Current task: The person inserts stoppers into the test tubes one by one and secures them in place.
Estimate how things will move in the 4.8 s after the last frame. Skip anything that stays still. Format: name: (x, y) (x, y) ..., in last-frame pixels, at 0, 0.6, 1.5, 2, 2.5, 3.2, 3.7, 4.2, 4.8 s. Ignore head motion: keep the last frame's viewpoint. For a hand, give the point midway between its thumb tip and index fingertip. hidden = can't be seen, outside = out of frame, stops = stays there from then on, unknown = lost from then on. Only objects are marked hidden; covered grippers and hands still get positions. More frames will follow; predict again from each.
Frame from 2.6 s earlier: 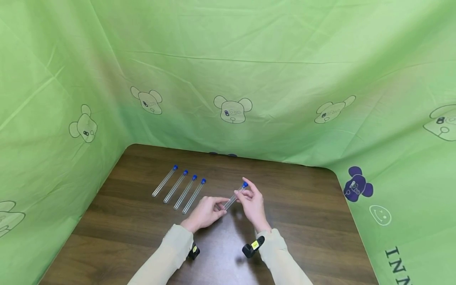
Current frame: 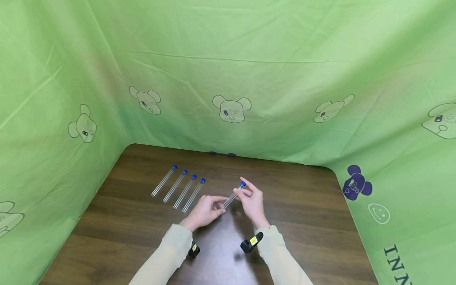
clear test tube with blue stopper: (232, 196) (228, 202) (228, 204) (214, 188) (206, 183) (184, 172) (170, 169) (159, 170) (155, 174)
left hand: (239, 205) (234, 210) (233, 211) (220, 197) (214, 193) (193, 181) (179, 179) (168, 178) (163, 182)
right hand: (249, 183) (245, 188) (245, 190) (251, 187) (253, 182) (257, 182) (260, 182) stops

